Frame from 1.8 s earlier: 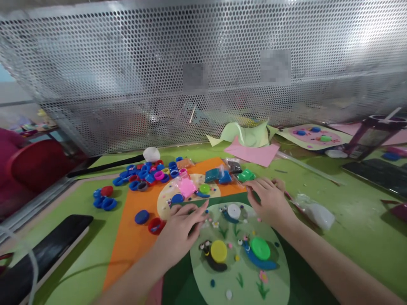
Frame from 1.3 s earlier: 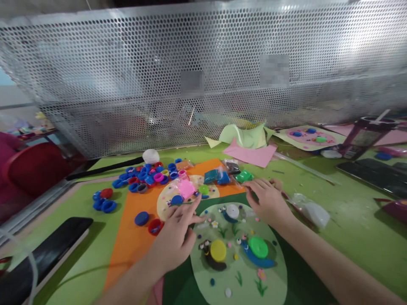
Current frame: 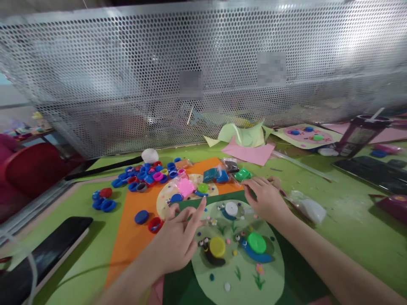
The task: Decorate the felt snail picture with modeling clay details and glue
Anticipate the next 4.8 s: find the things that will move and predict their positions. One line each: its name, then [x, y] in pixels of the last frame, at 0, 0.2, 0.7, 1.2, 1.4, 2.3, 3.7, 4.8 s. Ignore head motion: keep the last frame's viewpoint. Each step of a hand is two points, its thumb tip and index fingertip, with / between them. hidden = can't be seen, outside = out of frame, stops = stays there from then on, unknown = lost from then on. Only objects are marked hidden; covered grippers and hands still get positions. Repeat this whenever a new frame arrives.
left hand: [190, 231]/[205, 200] [191, 230]/[207, 201] [190, 231]/[208, 207] [184, 224]/[203, 206] [179, 218]/[185, 193] [187, 225]/[193, 194] [186, 228]/[205, 206] [187, 225]/[192, 193]

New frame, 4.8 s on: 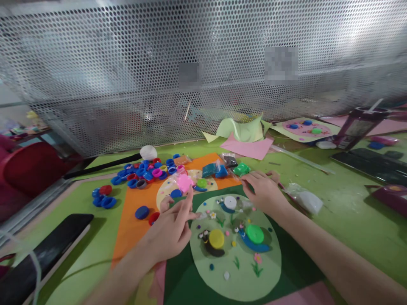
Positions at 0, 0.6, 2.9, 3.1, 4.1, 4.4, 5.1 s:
clear bag of white modeling clay: [306, 199] [306, 199] [306, 199] [306, 199] [229, 226] [227, 229] [224, 225]
left hand: [186, 219]/[190, 187] [186, 223]/[202, 200] [193, 221]/[202, 195] [193, 218]/[200, 193] [209, 231]/[213, 211] [211, 231]/[202, 196] [209, 231]/[199, 194]
right hand: [245, 181]/[241, 184] [245, 181]/[241, 184] [278, 178]/[277, 172] [285, 179]/[285, 172] [223, 243]/[210, 204] [223, 245]/[208, 203] [224, 238]/[211, 203]

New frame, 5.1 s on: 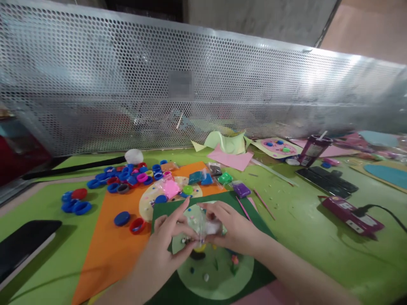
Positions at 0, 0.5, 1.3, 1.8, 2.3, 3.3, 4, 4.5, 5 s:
clear bag of white modeling clay: [207, 227] [231, 197] [231, 199] [229, 200] [239, 191] [211, 249] [209, 259] [207, 260] [241, 192]
left hand: [193, 233]/[187, 198] [171, 229]/[187, 211] [169, 229]/[191, 211] [174, 225]/[190, 206] [173, 232]/[194, 213] [190, 249]/[196, 223] [197, 257]/[174, 209] [196, 252]/[172, 207] [174, 210]/[171, 191]
right hand: [206, 242]/[196, 208] [226, 200]/[224, 180] [226, 203]/[222, 185] [224, 205]/[221, 185] [233, 194]/[232, 176] [211, 261]/[195, 233] [204, 283]/[193, 223] [202, 286]/[191, 220] [231, 196]/[237, 172]

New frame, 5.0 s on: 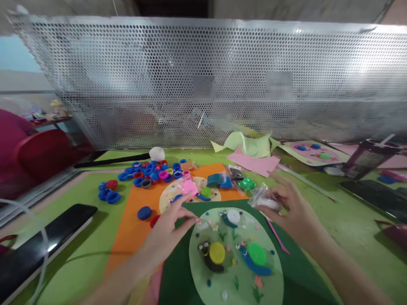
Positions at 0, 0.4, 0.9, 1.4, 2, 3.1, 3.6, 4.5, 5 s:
clear bag of white modeling clay: [266, 201] [254, 206] [250, 207] [251, 204] [250, 205] stops
left hand: [193, 212]/[190, 191] [186, 228]/[196, 191] [185, 233]/[209, 208] [180, 226]/[200, 199] [183, 233]/[197, 193] [185, 264]/[190, 201] [184, 268]/[188, 204] [186, 264]/[192, 203] [189, 265]/[195, 204]
right hand: [256, 204]/[264, 178] [248, 208]/[250, 184] [244, 208]/[248, 187] [245, 204]/[251, 186] [244, 206]/[249, 187] [242, 207]/[247, 188] stops

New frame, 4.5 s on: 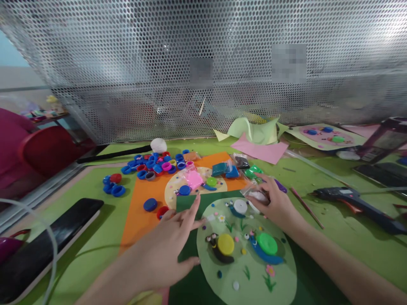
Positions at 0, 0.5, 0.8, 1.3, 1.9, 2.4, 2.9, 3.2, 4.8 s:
clear bag of white modeling clay: [256, 195] [256, 195] [256, 195] [256, 195] [256, 195] [255, 194] [253, 193] [254, 192] [267, 188]
left hand: [195, 253]/[197, 194] [198, 254]/[200, 195] [196, 250]/[195, 193] [194, 243]/[198, 192] [200, 254]/[195, 194] [197, 246]/[188, 192] [192, 242]/[193, 194] [191, 231]/[201, 202] [190, 220]/[193, 224]
right hand: [248, 196]/[253, 177] [249, 196]/[253, 178] [249, 195]/[252, 180] [249, 195]/[254, 175] [249, 195]/[253, 176] [248, 194]/[254, 175] [248, 194]/[253, 175] [249, 193]/[253, 174] [367, 172]/[359, 169]

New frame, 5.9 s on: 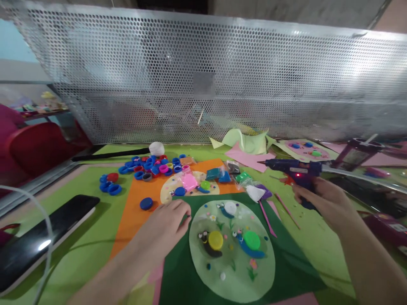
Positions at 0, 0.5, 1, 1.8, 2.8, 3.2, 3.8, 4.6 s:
dark blue hot glue gun: [297, 169] [235, 200] [221, 214] [222, 215] [226, 211] [234, 204] stops
right hand: [288, 184]/[296, 194] [245, 215]/[244, 221] [236, 227]/[237, 236] [235, 230]/[240, 242] [238, 226]/[243, 236] [243, 219]/[241, 224] stops

